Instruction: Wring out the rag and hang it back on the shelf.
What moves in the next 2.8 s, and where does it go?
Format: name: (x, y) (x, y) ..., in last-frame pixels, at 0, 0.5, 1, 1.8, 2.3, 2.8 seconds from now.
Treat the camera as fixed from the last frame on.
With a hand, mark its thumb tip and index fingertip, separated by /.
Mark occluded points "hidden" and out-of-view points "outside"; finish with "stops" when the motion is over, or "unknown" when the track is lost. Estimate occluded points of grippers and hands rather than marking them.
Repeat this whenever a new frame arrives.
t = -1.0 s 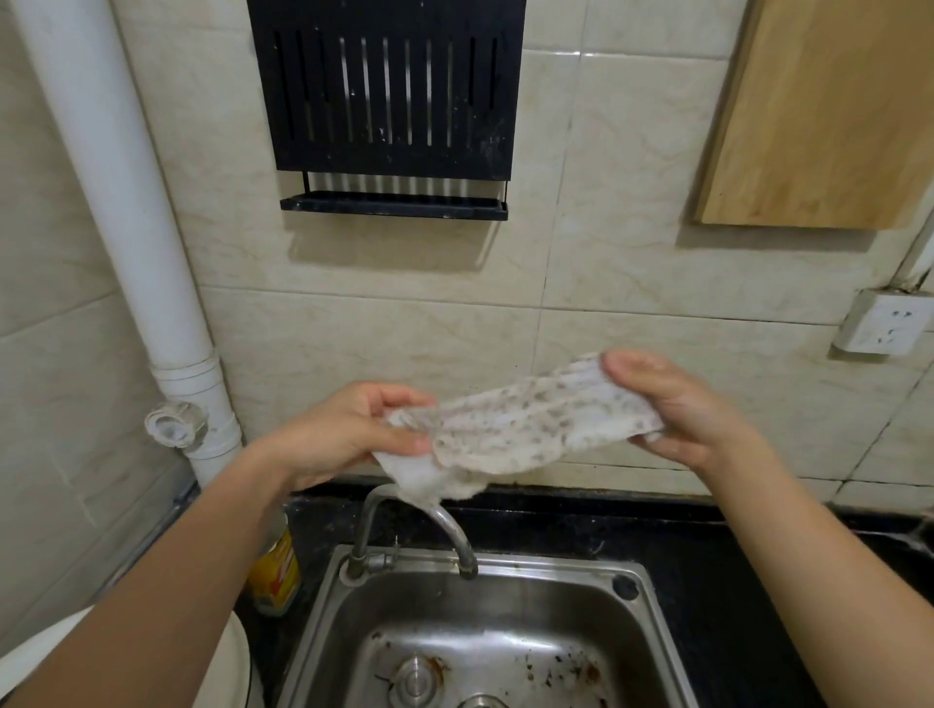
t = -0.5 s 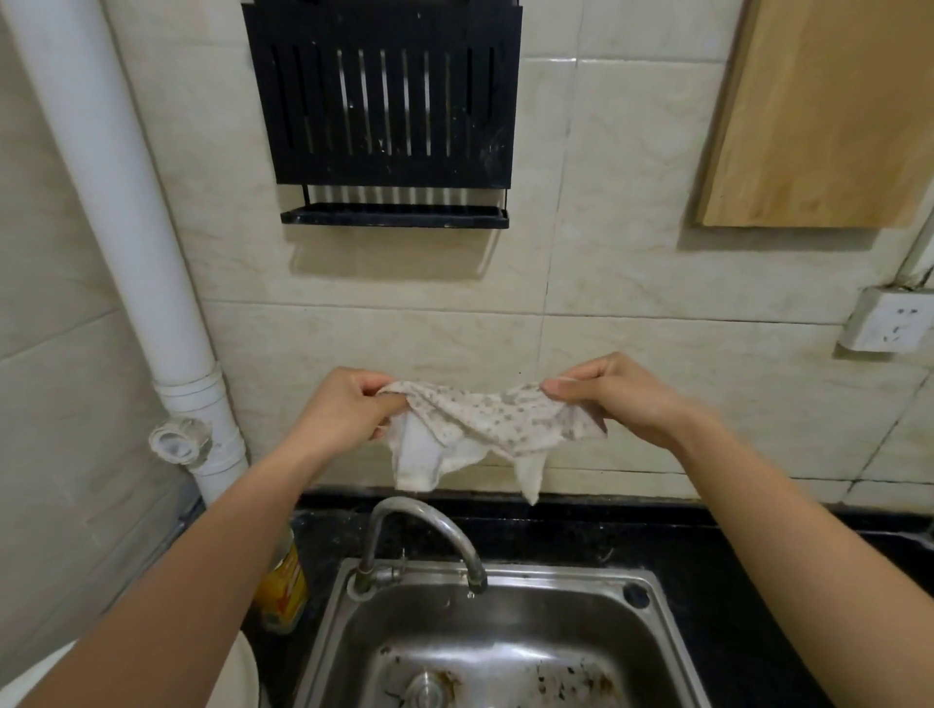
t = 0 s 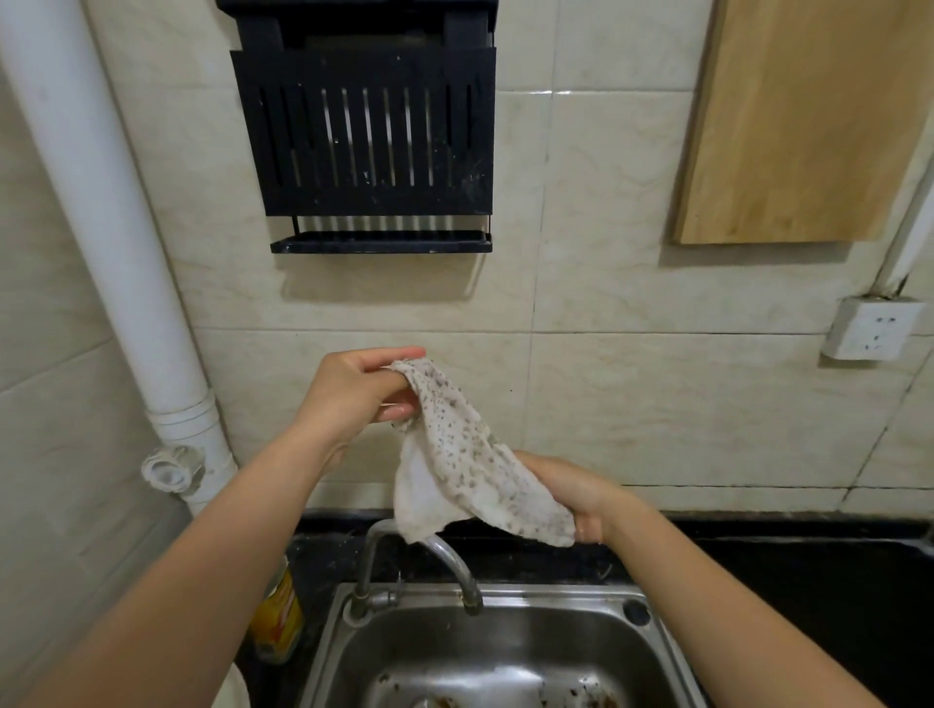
white speckled rag: (464, 467) (439, 452) (455, 365) (427, 363) (431, 291) (418, 221)
left hand: (411, 378)/(423, 354) (388, 361)/(418, 354) (384, 321)/(381, 307) (399, 308)/(394, 316) (401, 285)/(412, 287) (387, 201)/(379, 183)
right hand: (491, 457)/(475, 486) (510, 440)/(491, 452) (550, 313)/(527, 302) (469, 297)/(460, 318) (437, 265)/(423, 252) (456, 217)/(464, 200)

